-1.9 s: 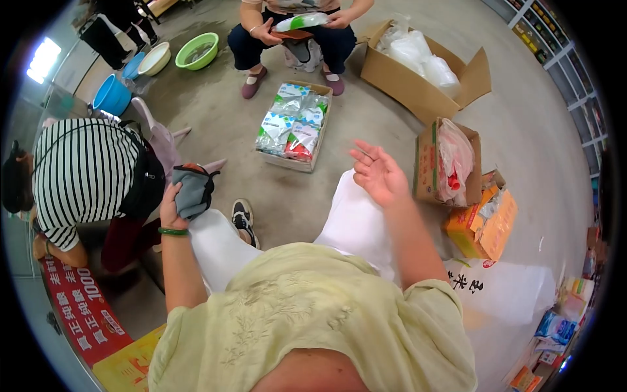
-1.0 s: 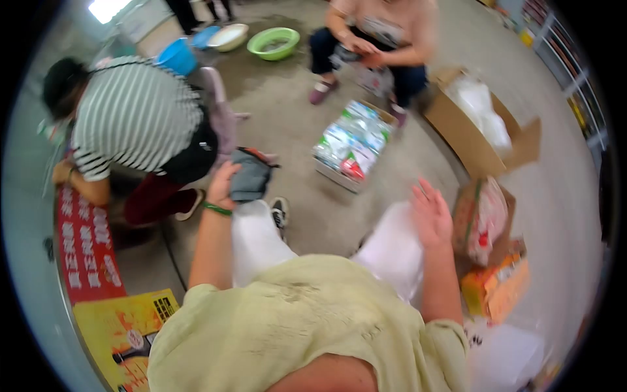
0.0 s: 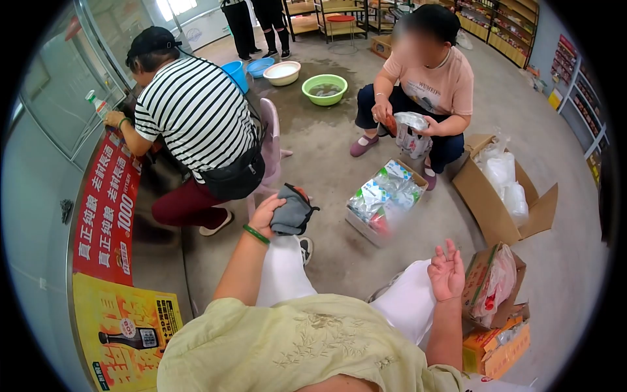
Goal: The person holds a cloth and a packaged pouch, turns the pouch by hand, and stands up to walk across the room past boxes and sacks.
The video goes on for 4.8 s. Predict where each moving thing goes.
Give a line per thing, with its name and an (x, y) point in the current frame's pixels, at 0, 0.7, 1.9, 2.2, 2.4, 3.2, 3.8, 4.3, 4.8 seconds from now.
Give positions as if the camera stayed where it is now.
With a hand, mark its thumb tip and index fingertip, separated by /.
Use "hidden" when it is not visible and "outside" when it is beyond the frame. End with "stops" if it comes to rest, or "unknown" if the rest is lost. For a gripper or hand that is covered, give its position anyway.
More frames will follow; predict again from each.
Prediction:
gray and orange cleaning cloth: (292, 211) (236, 225) (292, 219) (342, 236) (347, 228) (355, 218) (349, 219) (350, 226) (389, 237)
left hand: (286, 202)/(298, 194) (220, 214)/(230, 207) (281, 201)/(298, 199) (343, 215)/(350, 217) (349, 210)/(356, 213) (357, 205)/(361, 213) (351, 208)/(355, 214) (350, 210)/(355, 216) (393, 220)/(397, 227)
right hand: (459, 251)/(448, 240) (442, 238)/(430, 227) (469, 330)/(468, 324) (429, 332)/(426, 331) (393, 322)/(391, 324) (443, 247)/(444, 244) (431, 260)/(431, 261) (413, 297)/(410, 295) (441, 324)/(441, 320)

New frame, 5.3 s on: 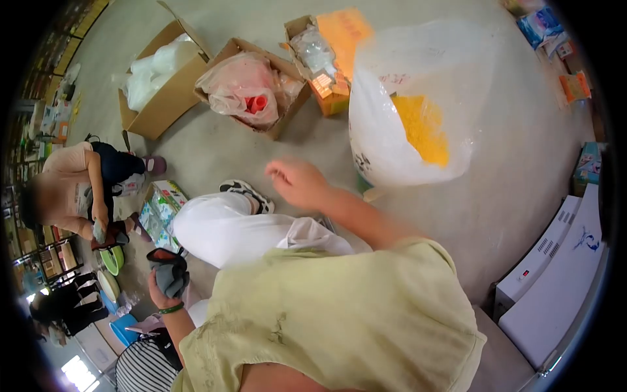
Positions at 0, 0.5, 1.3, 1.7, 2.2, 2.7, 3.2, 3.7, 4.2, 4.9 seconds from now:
gray and orange cleaning cloth: (169, 272) (165, 285) (165, 289) (168, 299) (167, 296) (159, 274) (167, 295) (175, 323) (184, 339) (173, 321)
left hand: (150, 269)/(159, 259) (150, 283)/(157, 276) (151, 286)/(158, 279) (153, 298)/(158, 291) (152, 291)/(159, 286) (145, 265)/(154, 262) (152, 291)/(158, 285) (167, 324)/(167, 318) (177, 342)/(174, 335) (165, 326)/(163, 318)
right hand: (275, 182)/(269, 179) (271, 181)/(267, 179) (270, 179)/(267, 176) (269, 185)/(266, 183) (282, 177)/(279, 173) (282, 182)/(282, 183) (315, 174)/(315, 170) (291, 184)/(292, 179) (256, 194)/(261, 186) (266, 189)/(268, 182)

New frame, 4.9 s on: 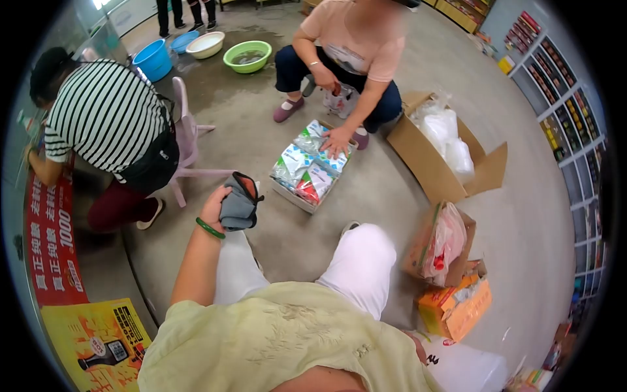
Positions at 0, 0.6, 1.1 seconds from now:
right hand: (390, 293)/(391, 289) (396, 337)/(397, 329) (401, 322)/(400, 317)

